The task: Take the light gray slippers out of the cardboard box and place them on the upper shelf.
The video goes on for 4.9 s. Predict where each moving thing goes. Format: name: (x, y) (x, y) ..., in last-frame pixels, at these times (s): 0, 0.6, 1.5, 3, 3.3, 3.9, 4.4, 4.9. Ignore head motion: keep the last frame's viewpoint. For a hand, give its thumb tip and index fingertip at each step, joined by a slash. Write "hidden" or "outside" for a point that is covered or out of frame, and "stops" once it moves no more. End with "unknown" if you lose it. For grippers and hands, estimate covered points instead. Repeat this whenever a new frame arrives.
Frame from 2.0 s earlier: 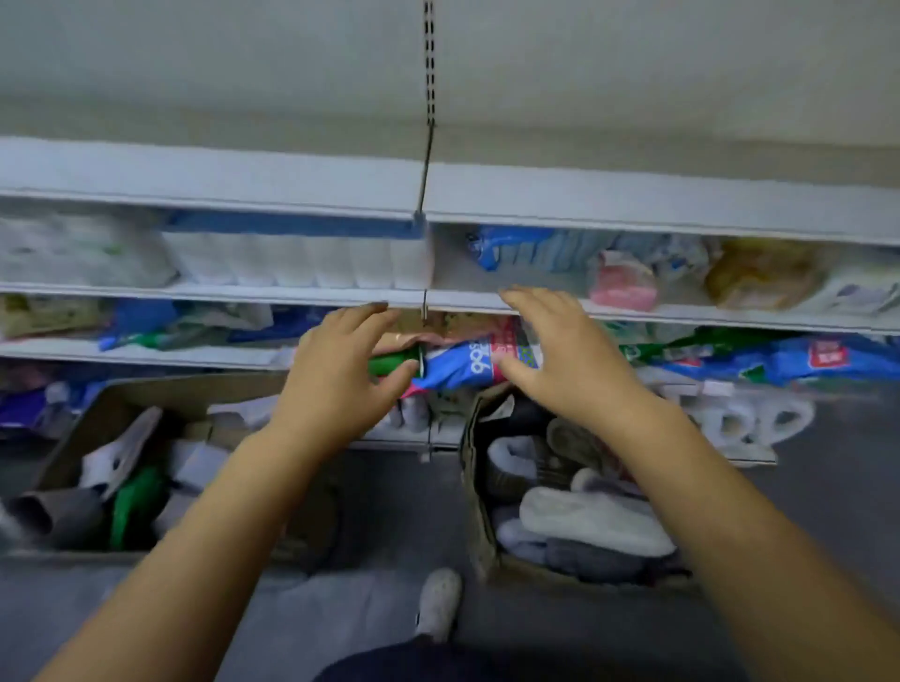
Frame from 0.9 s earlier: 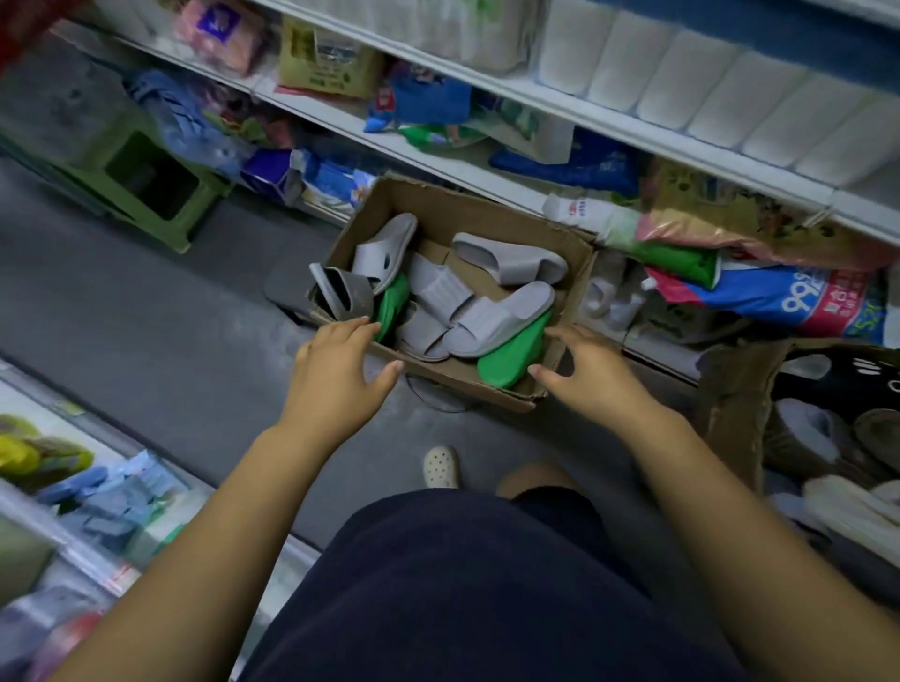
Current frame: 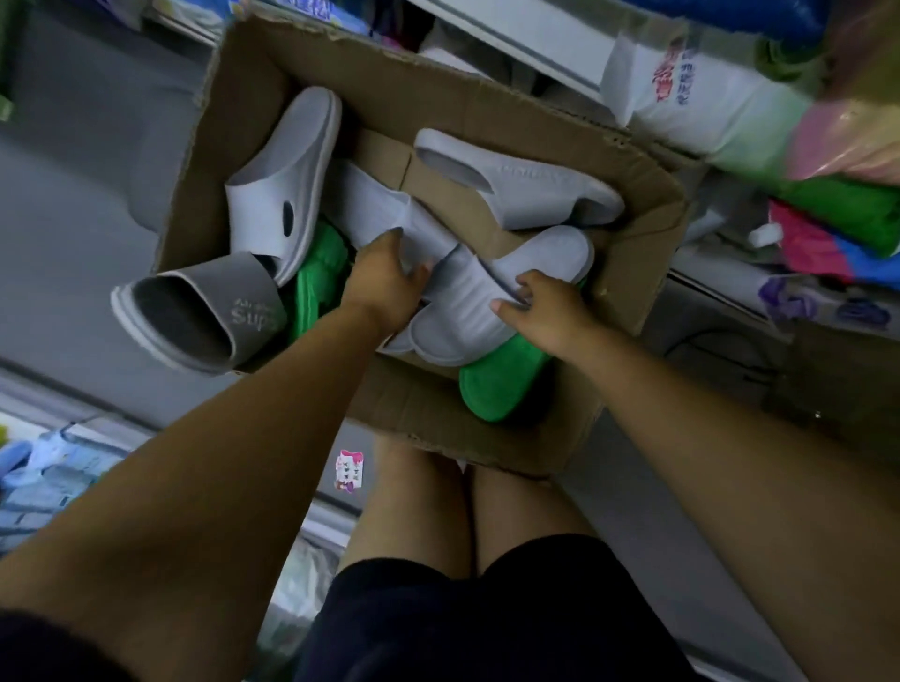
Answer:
light gray ribbed slipper: (394, 225) (408, 242) (314, 368) hidden hidden hidden hidden hidden
light gray ribbed slipper: (492, 298) (516, 311) (671, 498) hidden hidden hidden hidden hidden
left hand: (429, 261)/(395, 230) (417, 256)/(408, 271) (377, 403)/(365, 434) unknown
right hand: (489, 303)/(519, 282) (508, 314)/(542, 327) (685, 563)/(749, 533) unknown

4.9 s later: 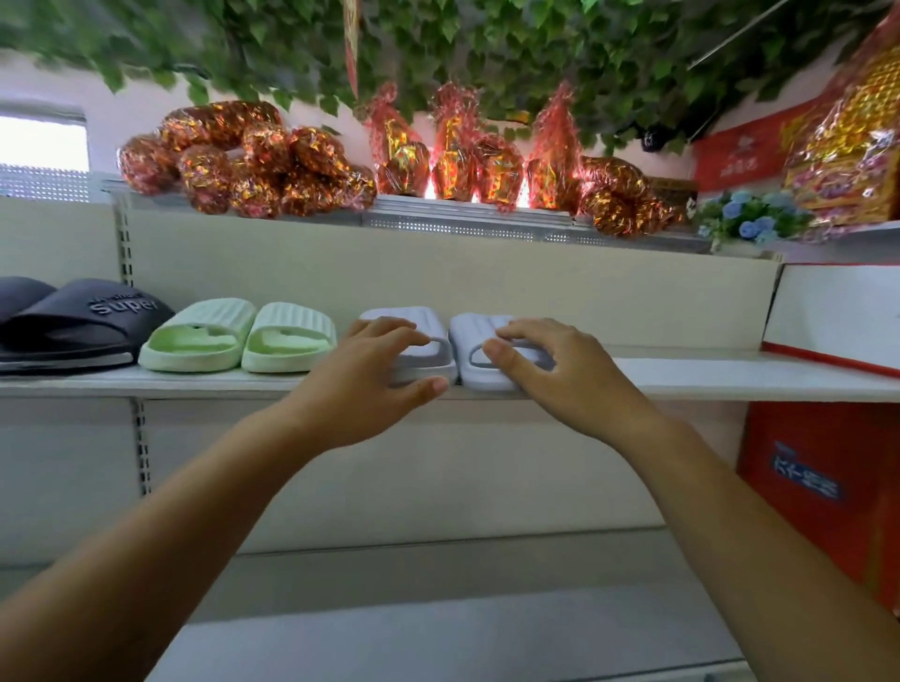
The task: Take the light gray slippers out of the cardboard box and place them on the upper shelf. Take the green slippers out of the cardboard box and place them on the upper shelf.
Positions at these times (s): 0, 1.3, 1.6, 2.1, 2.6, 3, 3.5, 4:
light gray ribbed slipper: (412, 346) (337, 353) stops
light gray ribbed slipper: (489, 350) (384, 375) stops
left hand: (442, 380)/(429, 339) (311, 542)/(322, 480) outside unknown
right hand: (491, 344)/(495, 331) (405, 539)/(435, 469) outside unknown

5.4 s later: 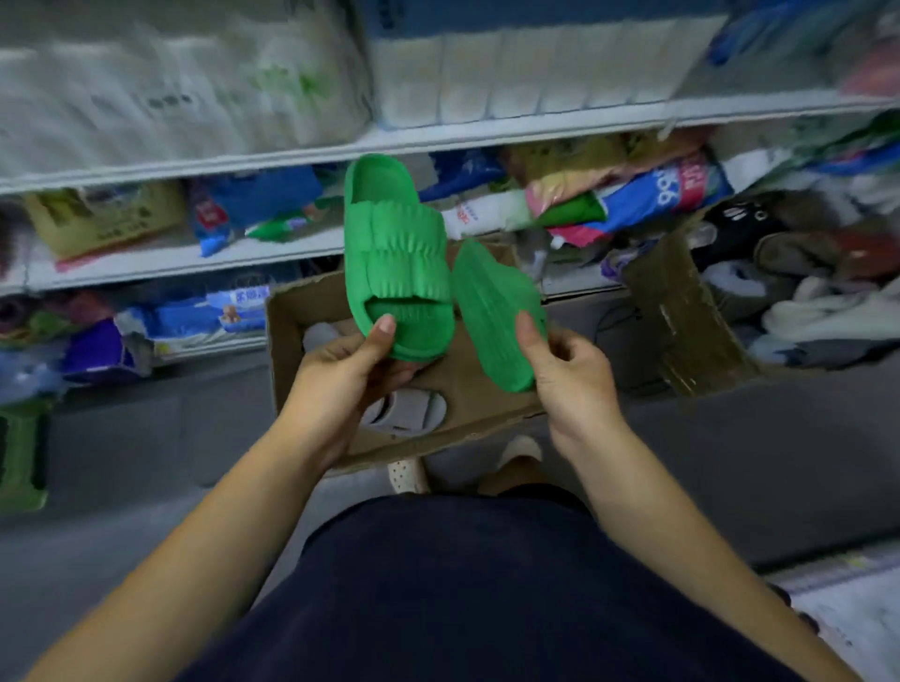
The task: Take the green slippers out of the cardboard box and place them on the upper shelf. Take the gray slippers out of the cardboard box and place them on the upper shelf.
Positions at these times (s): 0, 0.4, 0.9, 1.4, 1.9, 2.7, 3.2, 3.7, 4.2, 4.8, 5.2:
green slipper: (397, 257) (602, 260) outside outside outside outside outside outside outside outside hidden
green slipper: (498, 312) (692, 349) outside outside outside outside outside outside outside outside hidden
left hand: (392, 325)/(414, 339) (600, 353)/(617, 349) outside outside outside outside outside outside outside outside outside
right hand: (519, 312)/(516, 341) (703, 383)/(698, 398) outside outside outside unknown

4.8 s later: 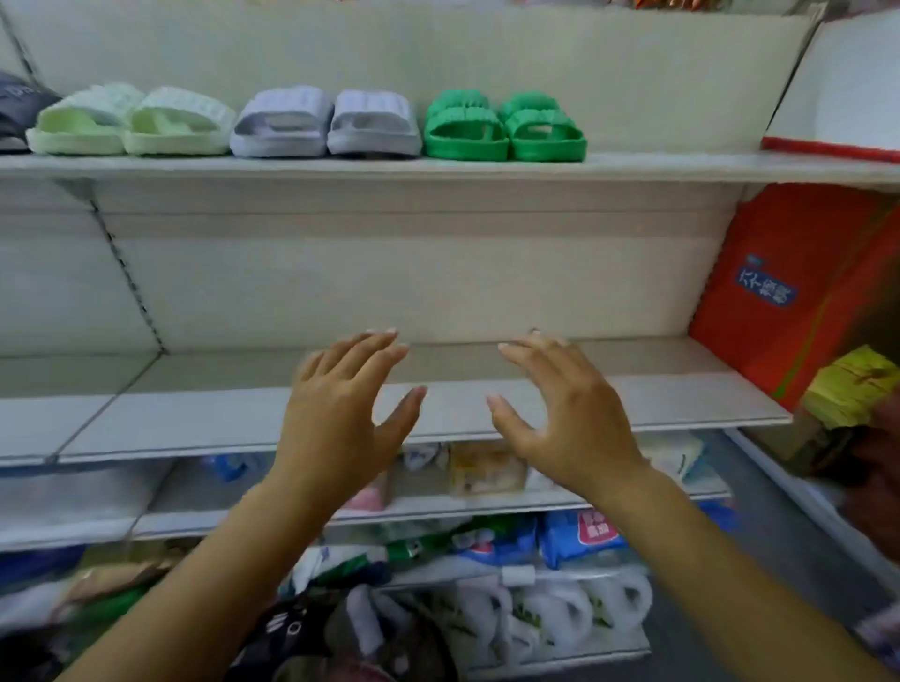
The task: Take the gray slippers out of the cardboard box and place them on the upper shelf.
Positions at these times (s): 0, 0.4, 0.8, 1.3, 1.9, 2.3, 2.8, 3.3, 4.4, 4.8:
left hand: (415, 390)/(398, 354) (227, 623)/(215, 573) outside outside outside outside outside outside outside outside
right hand: (494, 395)/(506, 351) (330, 619)/(355, 553) outside outside outside outside outside outside outside outside

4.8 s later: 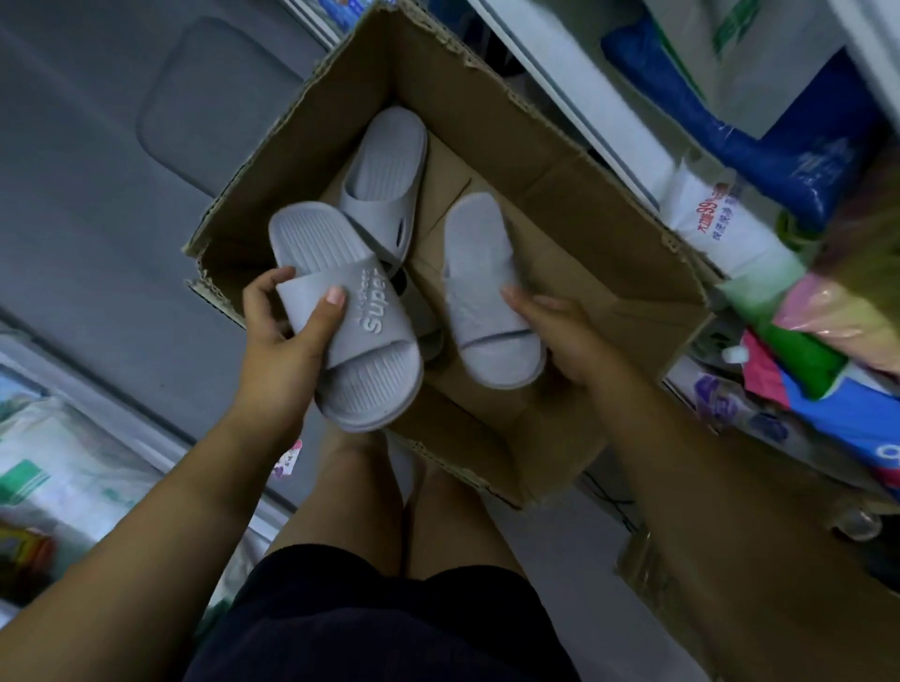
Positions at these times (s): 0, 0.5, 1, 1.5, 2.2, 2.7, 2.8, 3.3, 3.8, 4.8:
gray slipper with Super lettering: (347, 315) (502, 328) (587, 352) (596, 361) outside outside outside hidden hidden hidden
gray slipper with Super lettering: (488, 291) (479, 302) (471, 312) (490, 326) hidden hidden hidden hidden hidden hidden
left hand: (337, 292)/(297, 269) (503, 322)/(447, 280) (496, 335)/(430, 341) (512, 307)/(476, 326) unknown
right hand: (501, 294)/(498, 306) (543, 360)/(536, 337) (619, 362)/(600, 367) (632, 371)/(605, 376) outside outside outside unknown

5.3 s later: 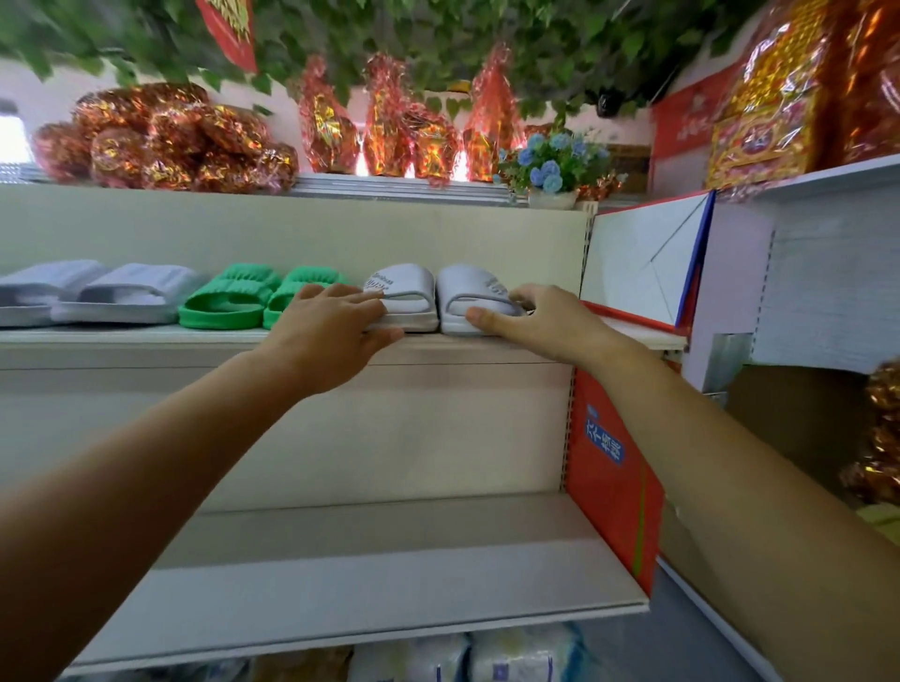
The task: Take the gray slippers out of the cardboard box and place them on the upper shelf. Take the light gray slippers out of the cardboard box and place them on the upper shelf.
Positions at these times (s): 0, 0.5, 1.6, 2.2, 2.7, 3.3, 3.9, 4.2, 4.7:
gray slipper with Super lettering: (401, 297) (394, 292) (71, 364) hidden hidden hidden hidden hidden hidden
left hand: (401, 328)/(377, 329) (395, 314)/(376, 311) outside unknown
right hand: (470, 308)/(497, 316) (456, 305)/(481, 294) outside unknown

